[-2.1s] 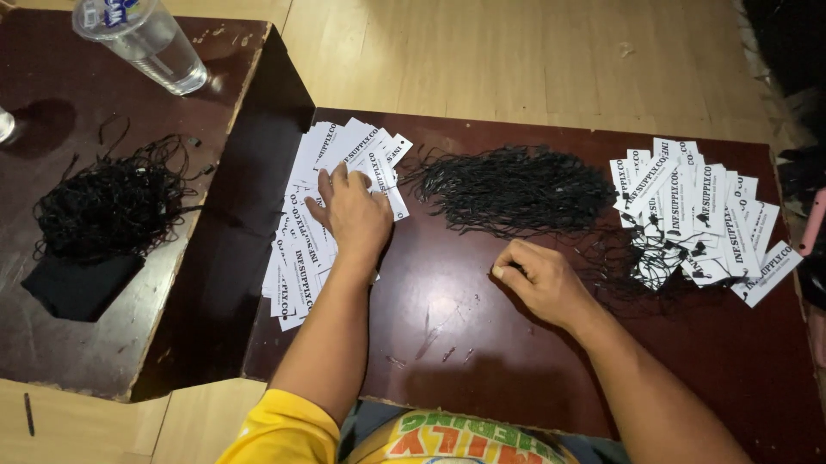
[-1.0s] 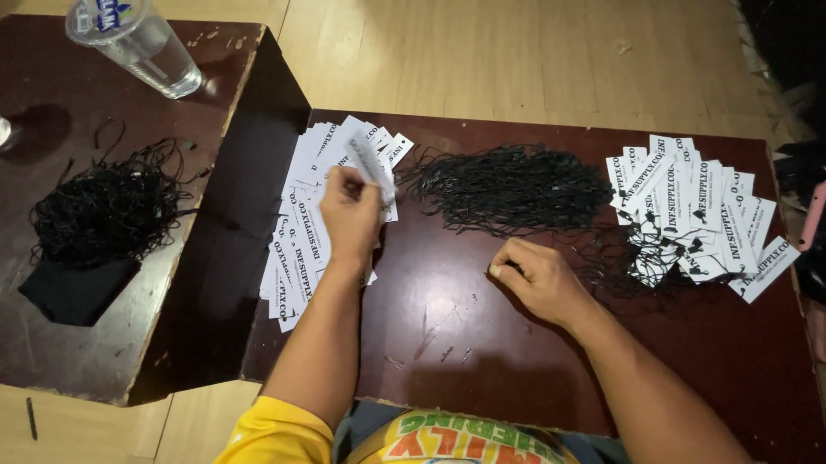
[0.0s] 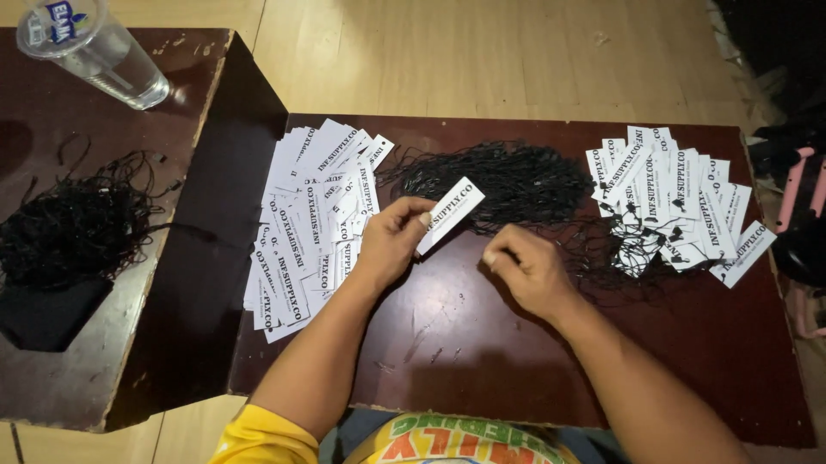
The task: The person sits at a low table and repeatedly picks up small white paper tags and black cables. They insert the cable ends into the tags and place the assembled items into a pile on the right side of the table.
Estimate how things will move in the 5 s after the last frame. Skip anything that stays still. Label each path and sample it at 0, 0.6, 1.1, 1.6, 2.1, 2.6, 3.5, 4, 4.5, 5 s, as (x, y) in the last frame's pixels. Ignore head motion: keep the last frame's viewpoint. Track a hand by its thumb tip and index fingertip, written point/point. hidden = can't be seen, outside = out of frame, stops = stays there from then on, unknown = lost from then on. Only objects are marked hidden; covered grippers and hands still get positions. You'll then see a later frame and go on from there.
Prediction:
white paper tag: (448, 215) (470, 244) (474, 255) (459, 256) (448, 266) (457, 276) (461, 279) (466, 284) (462, 297) (463, 300)
left hand: (428, 217)/(434, 207) (437, 246)/(454, 220) (448, 229)/(455, 213) (448, 227)/(459, 212) (456, 232)/(468, 228) (468, 248)/(481, 240) (473, 268)/(481, 248) (477, 267)/(485, 247) (473, 263)/(476, 259) (471, 262)/(473, 263)
right hand: (486, 252)/(488, 260) (507, 233)/(510, 241) (489, 257)/(488, 260) (477, 267)/(477, 269) (490, 250)/(489, 254) (488, 251)/(488, 253) (489, 251)/(490, 254) (488, 250)/(489, 254) (483, 260)/(484, 265) (482, 259)/(483, 264)

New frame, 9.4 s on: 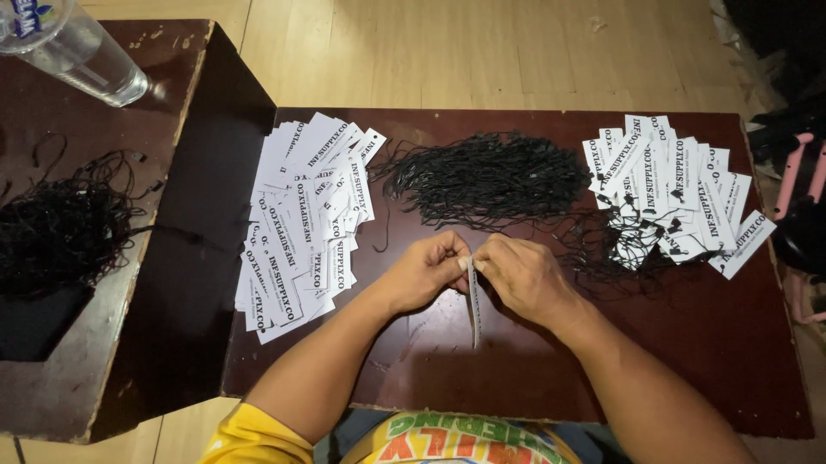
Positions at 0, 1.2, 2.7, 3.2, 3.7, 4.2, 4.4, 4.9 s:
white paper tag: (474, 300) (472, 302) (464, 300) (455, 295) (443, 271) (488, 200) (496, 192) (479, 202)
black cord with fastener: hidden hidden (465, 258) (464, 253) (457, 248) (484, 253) (483, 246) (476, 252)
left hand: (468, 261)/(470, 262) (467, 261)/(470, 263) (462, 252)/(464, 255) (459, 243)/(459, 246) (434, 217)/(434, 225) (469, 263)/(470, 245) (462, 253)/(459, 251) (454, 248)/(447, 258)
right hand: (477, 262)/(480, 262) (478, 258)/(475, 257) (479, 261)/(475, 254) (481, 258)/(482, 256) (481, 257)/(487, 263) (514, 223)/(512, 228) (519, 218)/(517, 223) (505, 223)/(504, 230)

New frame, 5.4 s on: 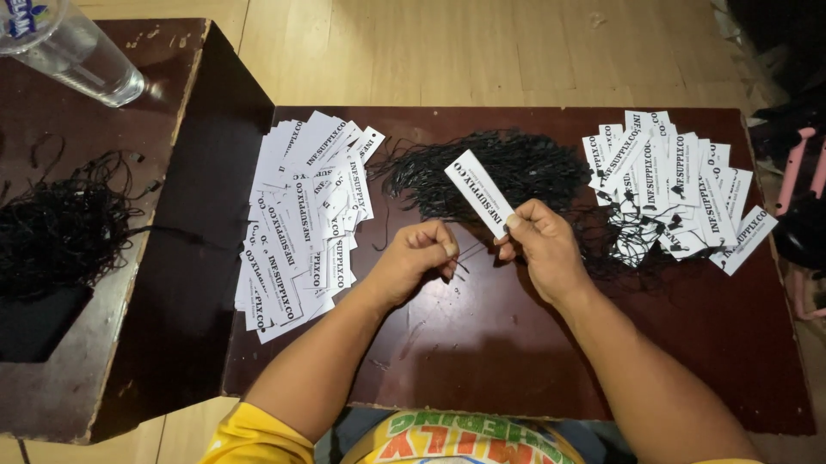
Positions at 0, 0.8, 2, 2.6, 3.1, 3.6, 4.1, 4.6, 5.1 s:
white paper tag: (480, 195) (546, 158) (549, 183) (709, 174) (715, 169) hidden hidden hidden hidden
black cord with fastener: (475, 250) (534, 232) (569, 218) hidden hidden hidden hidden hidden hidden
left hand: (455, 250)/(450, 255) (476, 277)/(470, 275) (457, 244)/(460, 214) stops
right hand: (509, 217)/(508, 224) (563, 195)/(563, 194) (590, 199)/(582, 188) (687, 198)/(688, 183) (670, 193)/(684, 188) (574, 212)/(574, 204) (552, 220)/(555, 219) (551, 218)/(554, 218) (560, 205)/(552, 198)

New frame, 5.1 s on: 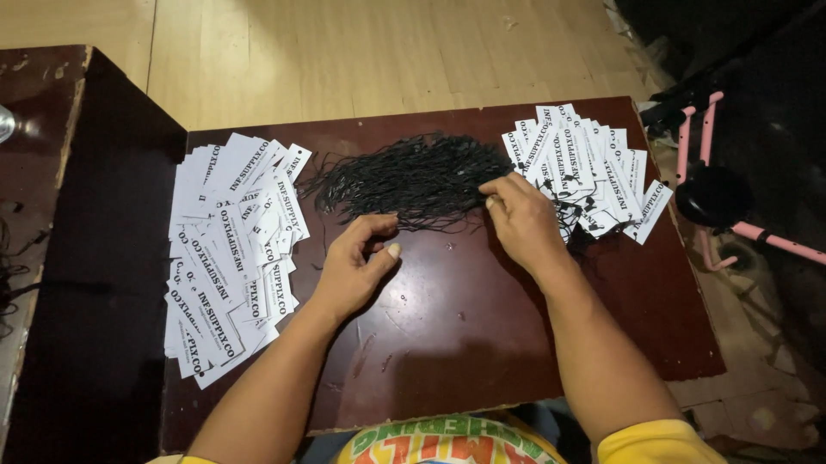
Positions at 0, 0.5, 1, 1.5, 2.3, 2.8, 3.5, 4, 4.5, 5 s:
black cord with fastener: (460, 222) (436, 233) (449, 219) (428, 244) (431, 241) (432, 227) (409, 257) (401, 246) stops
left hand: (398, 248)/(396, 221) (407, 256)/(409, 231) (410, 261)/(414, 237) (418, 269)/(417, 236) (410, 257)/(409, 252) (364, 228)/(366, 223) (411, 263)/(414, 239) (380, 236)/(378, 225) (251, 225)/(214, 229) (255, 222)/(223, 210)
right hand: (492, 202)/(484, 195) (459, 226)/(457, 217) (487, 196)/(479, 185) (438, 237)/(431, 234) (462, 211)/(455, 208) (497, 189)/(492, 196) (411, 266)/(415, 267) (418, 253)/(419, 256) stops

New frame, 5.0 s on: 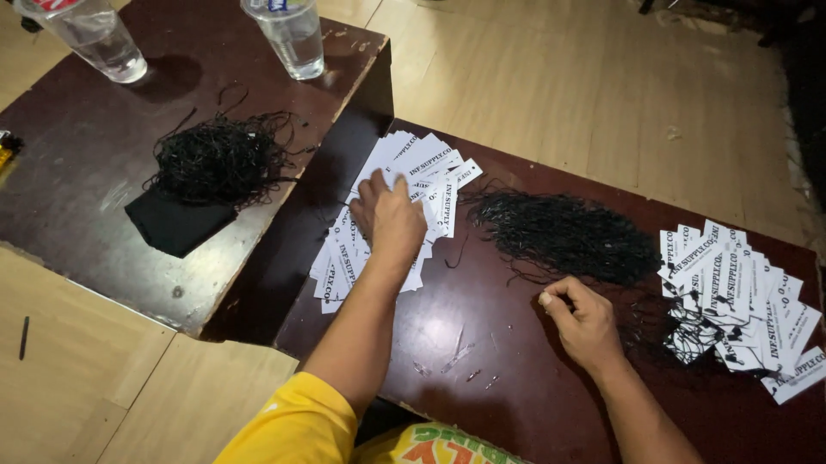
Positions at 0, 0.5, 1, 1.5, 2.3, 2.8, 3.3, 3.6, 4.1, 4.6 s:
white paper tag: hidden hidden hidden (433, 172) (447, 172) (436, 162) (421, 203) (434, 209) (458, 213) (489, 236)
left hand: (417, 204)/(399, 184) (432, 204)/(409, 171) (439, 210)/(425, 186) (445, 218)/(448, 179) (426, 186)/(419, 190) (425, 186)/(419, 186) (400, 175)/(397, 178) (429, 184)/(428, 174) (460, 201)/(459, 194) (488, 224)/(505, 216)

